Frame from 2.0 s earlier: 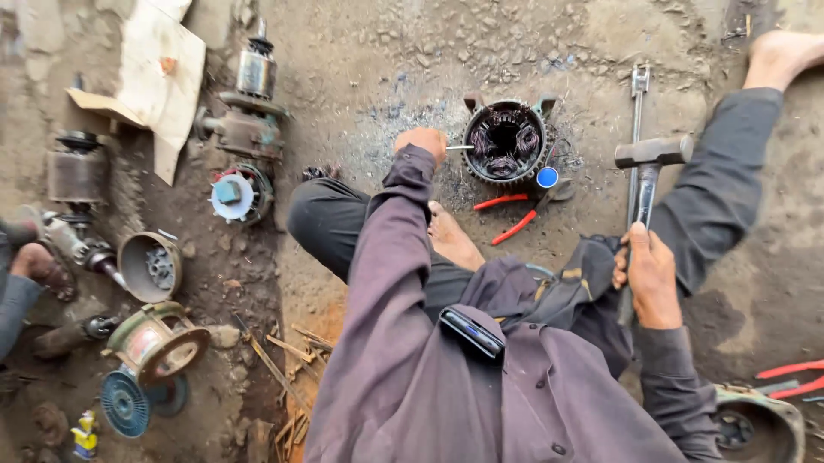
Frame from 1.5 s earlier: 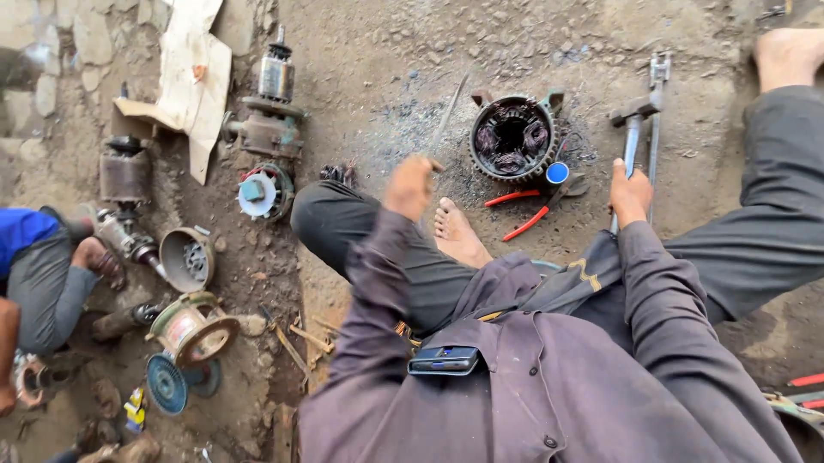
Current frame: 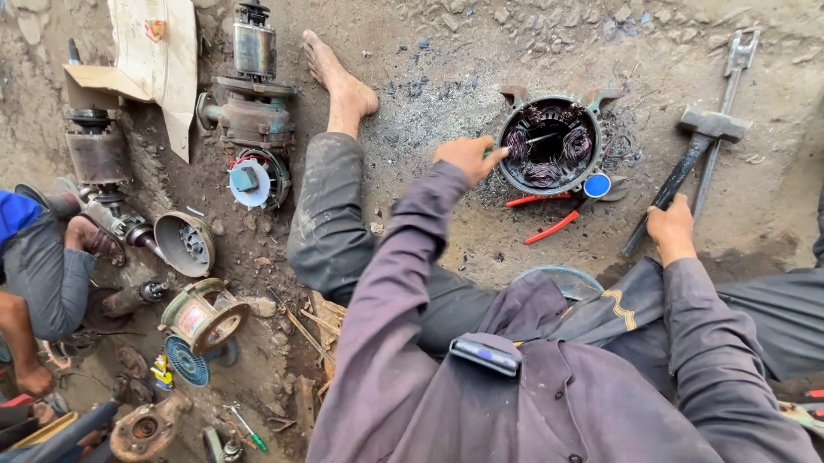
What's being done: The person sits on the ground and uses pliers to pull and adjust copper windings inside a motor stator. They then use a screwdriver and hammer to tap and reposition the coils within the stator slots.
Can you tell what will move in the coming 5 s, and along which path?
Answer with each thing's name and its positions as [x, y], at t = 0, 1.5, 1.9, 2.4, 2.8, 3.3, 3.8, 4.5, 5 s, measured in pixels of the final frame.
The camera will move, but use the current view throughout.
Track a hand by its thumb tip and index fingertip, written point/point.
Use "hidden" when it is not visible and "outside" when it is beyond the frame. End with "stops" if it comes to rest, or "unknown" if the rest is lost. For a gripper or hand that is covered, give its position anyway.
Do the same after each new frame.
green-handled screwdriver: [515, 147] [509, 235] [508, 194] stops
red-handled pliers: [569, 207] [637, 208] [642, 192] [593, 212] [600, 225] [592, 230] [583, 226] [591, 220] [575, 229]
left hand: [504, 153]/[491, 153] [510, 245]/[507, 232] [532, 188]/[529, 182] [542, 184]/[538, 173] [536, 163]/[544, 157] [541, 162]/[544, 160] [537, 200]/[533, 200] [590, 220]/[599, 228] [564, 230]/[567, 234]
right hand: [649, 202]/[667, 192] [628, 209]/[633, 212] [653, 217]/[650, 212] [607, 232]/[596, 229] [613, 240]/[599, 238] [605, 242]/[593, 243] [601, 232]/[590, 235] [602, 216]/[596, 228] [597, 237]/[590, 249]

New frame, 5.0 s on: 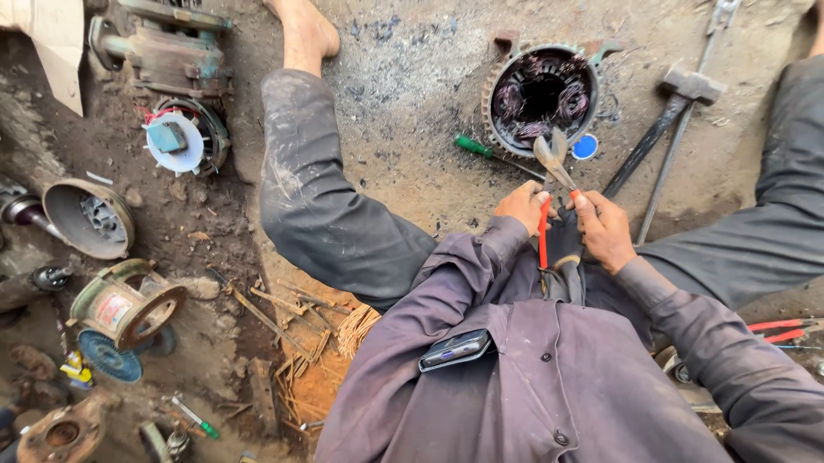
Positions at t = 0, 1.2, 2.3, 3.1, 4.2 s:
red-handled pliers: [561, 190] [546, 188] [549, 178] [549, 186] [557, 187]
left hand: [545, 192]/[545, 196] [523, 183]/[528, 195] [529, 167]/[532, 177] [530, 187]/[545, 204] [538, 187]/[551, 203]
right hand: [580, 198]/[571, 211] [556, 207]/[547, 213] [559, 195]/[549, 204] [566, 205]/[560, 211] [572, 206]/[562, 211]

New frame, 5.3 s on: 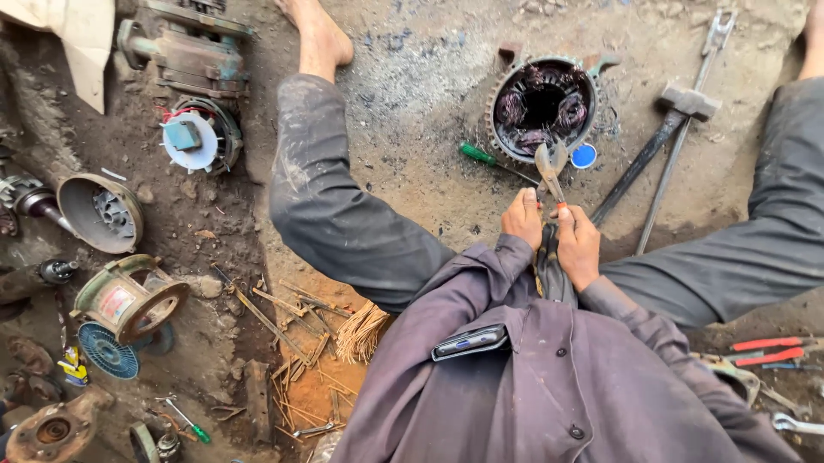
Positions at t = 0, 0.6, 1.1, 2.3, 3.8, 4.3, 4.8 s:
red-handled pliers: [551, 190] [551, 188] [553, 187] [560, 192] [589, 162] [608, 153] [615, 156]
left hand: [532, 188]/[538, 203] [533, 180]/[541, 197] [537, 172]/[559, 199] [578, 176]/[576, 188] [537, 147]/[534, 128] [503, 138]/[490, 135] [576, 203]/[553, 137]
right hand: [565, 210]/[556, 215] [564, 205]/[561, 209] [562, 205]/[572, 208] [560, 245]/[555, 234] [570, 192]/[565, 178] [584, 185]/[580, 171] [594, 185]/[590, 170]

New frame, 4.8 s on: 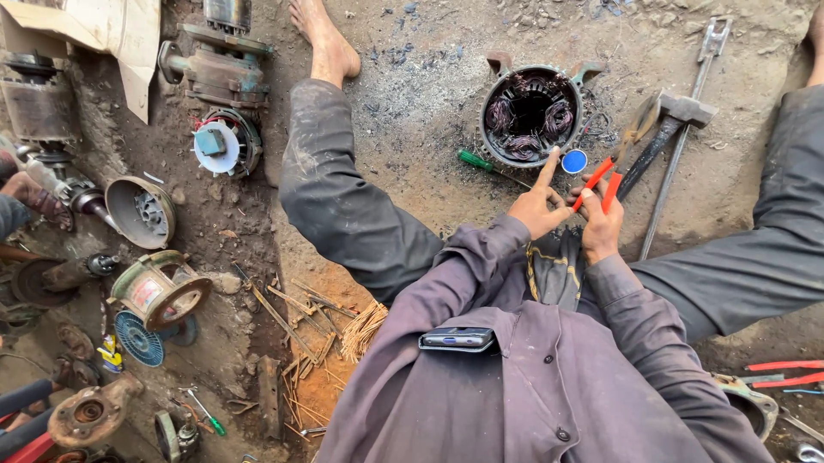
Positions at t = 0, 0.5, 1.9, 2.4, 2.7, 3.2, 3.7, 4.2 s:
red-handled pliers: [610, 163] [561, 203] [547, 199] [546, 198] [547, 194] [545, 199] [544, 198] [571, 200]
left hand: [568, 209]/[545, 144] [539, 174]/[549, 174] [540, 178]/[543, 190] [556, 184]/[537, 194] [557, 187]/[547, 199] [551, 192]/[540, 210] [541, 171]/[551, 206] [587, 186]/[586, 203]
right hand: [589, 192]/[587, 178] [566, 235]/[558, 232] [562, 215]/[556, 234] [560, 216]/[550, 234] [565, 213]/[565, 231] [558, 214]/[554, 228] [530, 229]/[535, 220] [581, 249]/[572, 249]

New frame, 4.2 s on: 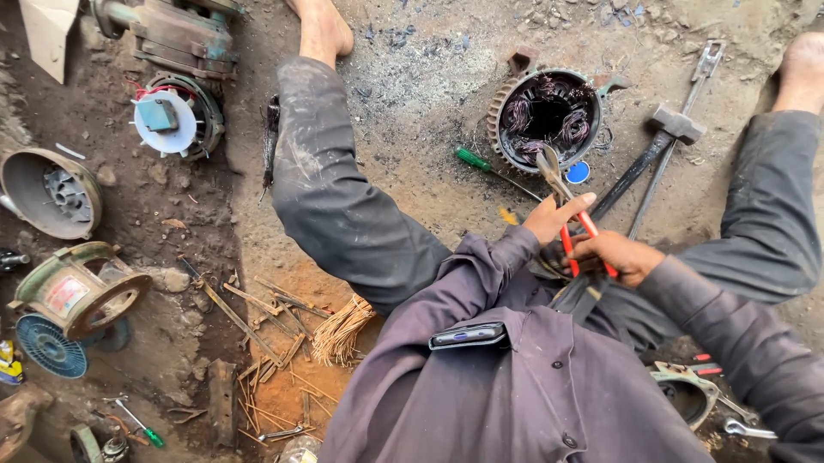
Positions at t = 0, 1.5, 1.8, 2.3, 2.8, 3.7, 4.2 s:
red-handled pliers: [566, 206] [552, 204] [560, 197] [572, 206] [564, 202] [551, 200] [532, 207]
left hand: [591, 195]/[583, 209] [532, 213]/[519, 195] [574, 199]/[576, 208] [585, 208]/[584, 229] [568, 213]/[551, 224] [510, 149]/[503, 145] [523, 162]/[523, 141]
right hand: [571, 253]/[561, 253] [556, 246]/[549, 240] [569, 236]/[571, 234] [577, 239]/[582, 255] [568, 241]/[569, 250] [552, 228]/[555, 235] [522, 231]/[517, 243]

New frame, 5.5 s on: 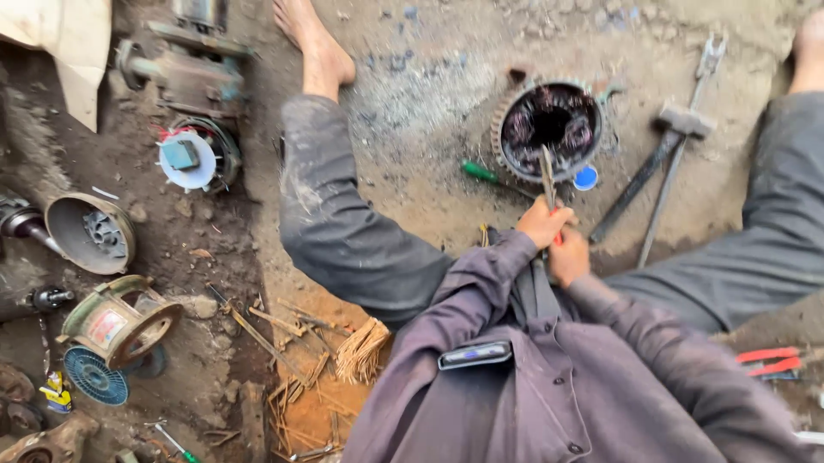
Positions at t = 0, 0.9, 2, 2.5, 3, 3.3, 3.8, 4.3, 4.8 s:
red-handled pliers: [551, 202] [590, 204] [579, 216] [559, 212] [558, 212] [544, 208] [554, 205] [600, 193] [592, 193]
left hand: [578, 211]/[564, 209] [527, 176]/[535, 140] [549, 202]/[555, 193] [561, 195]/[559, 194] [579, 206]/[556, 205] [564, 214]/[537, 213] [574, 205]/[569, 207] [541, 164]/[536, 151] [535, 197]/[523, 150]
right hand: [546, 230]/[550, 230] [568, 227]/[570, 219] [565, 247]/[564, 231] [559, 237]/[547, 247] [562, 230]/[549, 243] [547, 235]/[533, 235] [553, 229]/[563, 228] [577, 214]/[584, 207] [571, 216]/[579, 208]

